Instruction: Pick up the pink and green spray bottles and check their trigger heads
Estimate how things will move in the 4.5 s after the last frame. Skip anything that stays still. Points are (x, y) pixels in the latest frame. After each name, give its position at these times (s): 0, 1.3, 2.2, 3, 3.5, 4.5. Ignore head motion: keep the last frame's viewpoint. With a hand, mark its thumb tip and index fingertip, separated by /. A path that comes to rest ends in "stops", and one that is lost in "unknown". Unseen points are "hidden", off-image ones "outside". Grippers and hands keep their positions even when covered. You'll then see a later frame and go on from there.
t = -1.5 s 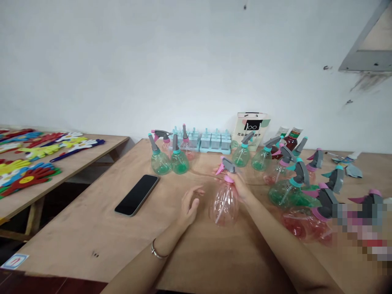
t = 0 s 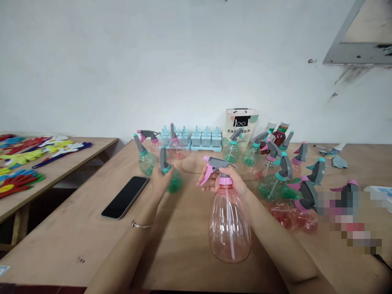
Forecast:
pink spray bottle: (228, 214) (218, 211) (235, 167) (239, 163) stops
green spray bottle: (170, 175) (175, 180) (180, 182) (188, 183) (204, 189) (221, 215)
left hand: (173, 167)/(170, 166) (179, 179)/(172, 173) (184, 182)/(179, 175) (195, 191)/(187, 177) (210, 207)/(203, 183) (185, 146)/(171, 136)
right hand: (218, 168)/(209, 173) (216, 169)/(212, 174) (231, 153)/(231, 151) (224, 169)/(235, 154) (195, 183)/(197, 167) (213, 185)/(200, 171)

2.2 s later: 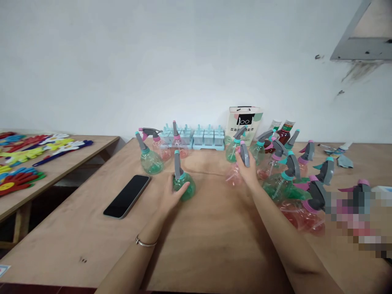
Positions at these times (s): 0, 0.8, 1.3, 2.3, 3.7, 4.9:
green spray bottle: (183, 181) (191, 183) (208, 188) (230, 214) (217, 195) (257, 187)
pink spray bottle: (178, 143) (178, 143) (178, 143) (179, 141) (185, 182) (186, 182)
left hand: (187, 181)/(181, 174) (198, 190)/(190, 176) (214, 207)/(206, 182) (187, 144)/(173, 135) (196, 193)/(187, 176) (196, 195)/(186, 178)
right hand: (235, 152)/(235, 150) (229, 169)/(241, 153) (199, 182)/(200, 166) (220, 185)/(207, 170) (216, 162)/(213, 161) (256, 174)/(277, 163)

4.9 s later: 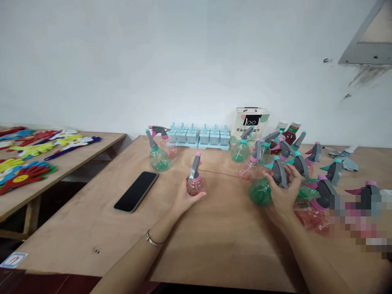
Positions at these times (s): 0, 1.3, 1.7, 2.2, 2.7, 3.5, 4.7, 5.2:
pink spray bottle: (194, 180) (222, 191) (226, 197) (220, 210) (223, 209) (220, 209) (278, 214) (280, 212)
green spray bottle: (158, 155) (158, 155) (176, 161) (188, 174) (188, 175) (190, 175) (189, 174) (199, 182)
left hand: (204, 192)/(194, 176) (163, 156)/(138, 149) (184, 168)/(170, 158) (196, 183)/(185, 169) unknown
right hand: (264, 174)/(286, 163) (219, 166)/(214, 164) (222, 169)/(213, 167) (217, 175)/(209, 175) (217, 177)/(209, 175) (216, 178)/(210, 178) (281, 203)/(308, 195) (201, 192)/(212, 168)

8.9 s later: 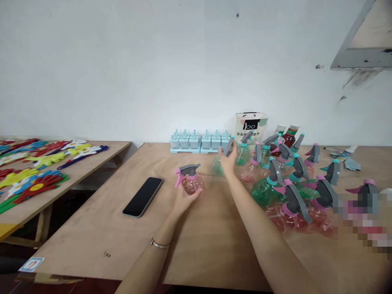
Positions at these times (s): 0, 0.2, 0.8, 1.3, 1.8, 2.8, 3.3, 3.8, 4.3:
pink spray bottle: (192, 182) (194, 182) (197, 181) (209, 209) (227, 222) (224, 195) (229, 210) (221, 207) (223, 216)
left hand: (202, 189)/(191, 177) (202, 189)/(190, 176) (203, 190)/(195, 175) (201, 210)/(215, 202) (192, 184)/(208, 187) (210, 208)/(212, 196) (197, 224)/(217, 203) (204, 233)/(224, 209) (206, 253)/(228, 216)
right hand: (220, 147)/(229, 140) (218, 142)/(227, 135) (218, 152)/(227, 144) (211, 195)/(207, 180) (235, 186)/(223, 181) (230, 177)/(227, 167) (227, 193)/(223, 187) (227, 181)/(226, 179) (221, 190)/(220, 188)

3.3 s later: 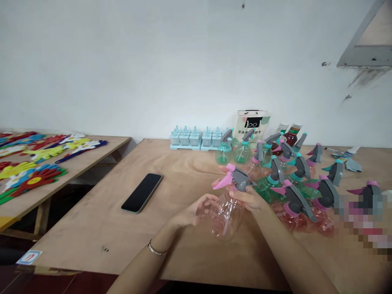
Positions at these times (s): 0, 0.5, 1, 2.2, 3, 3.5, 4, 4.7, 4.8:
pink spray bottle: (228, 208) (221, 205) (222, 214) (227, 220) (208, 187) (184, 163) (167, 147) stops
left hand: (196, 222)/(217, 201) (204, 230)/(224, 206) (205, 250)/(227, 214) (206, 190)/(209, 189) unknown
right hand: (228, 190)/(224, 185) (227, 179)/(226, 177) (221, 187)/(220, 186) (227, 189)/(219, 179) (209, 197)/(219, 177) (214, 209)/(217, 193) stops

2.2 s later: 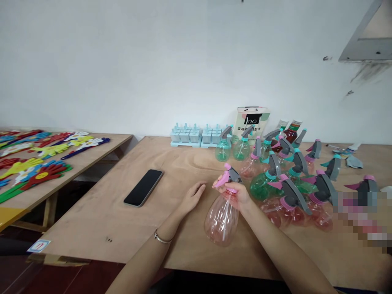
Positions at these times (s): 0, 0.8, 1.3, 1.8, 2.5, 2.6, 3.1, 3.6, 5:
pink spray bottle: (279, 207) (279, 207) (279, 207) (279, 207) (279, 207) (279, 207) (279, 207) (279, 207) (238, 187)
green spray bottle: (223, 146) (223, 146) (223, 146) (223, 146) (224, 146) (223, 148) (200, 184) (200, 208) (208, 219)
pink spray bottle: (223, 212) (207, 182) (183, 158) (168, 143) stops
right hand: (225, 183)/(217, 174) (207, 191)/(217, 172) (212, 203)/(216, 189) (211, 203)/(215, 189) (211, 203)/(215, 188) (211, 203)/(215, 189) (213, 203)/(217, 188) (260, 230)/(264, 225) (234, 198)/(242, 182)

